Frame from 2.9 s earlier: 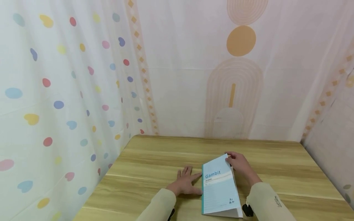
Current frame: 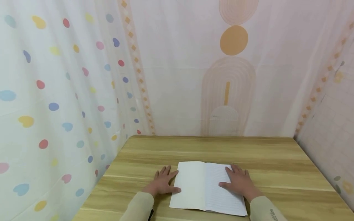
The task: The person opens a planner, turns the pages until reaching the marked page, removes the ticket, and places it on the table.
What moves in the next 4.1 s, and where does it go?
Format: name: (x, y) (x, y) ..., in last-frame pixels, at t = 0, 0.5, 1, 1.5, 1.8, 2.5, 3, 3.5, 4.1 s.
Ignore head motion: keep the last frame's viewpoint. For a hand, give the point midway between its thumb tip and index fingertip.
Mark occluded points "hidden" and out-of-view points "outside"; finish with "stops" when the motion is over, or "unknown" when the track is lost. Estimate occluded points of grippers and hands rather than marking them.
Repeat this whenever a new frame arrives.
right hand: (214, 175) (222, 172) (221, 172) (221, 172) (222, 170) (221, 171) (222, 169) (216, 160) (206, 154)

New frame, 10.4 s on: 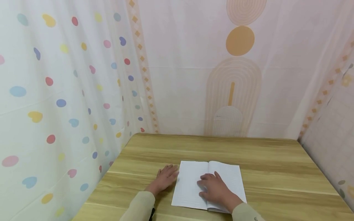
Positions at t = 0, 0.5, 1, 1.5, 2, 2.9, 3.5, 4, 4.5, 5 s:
right hand: (191, 187) (204, 177) (224, 171) (224, 171) (222, 172) (222, 163) (215, 156) (208, 152) (191, 178) (193, 186)

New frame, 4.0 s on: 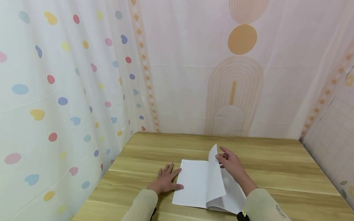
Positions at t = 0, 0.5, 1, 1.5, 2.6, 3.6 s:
right hand: (209, 152) (192, 177) (194, 185) (217, 173) (224, 172) (220, 159)

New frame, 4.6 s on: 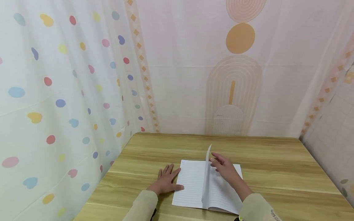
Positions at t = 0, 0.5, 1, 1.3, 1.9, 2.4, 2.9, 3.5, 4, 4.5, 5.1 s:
left hand: (174, 176) (170, 168) (174, 176) unknown
right hand: (202, 156) (196, 183) (201, 178) (210, 174) (224, 170) (224, 170) (224, 170) (222, 168) (219, 157) (212, 151) (196, 177)

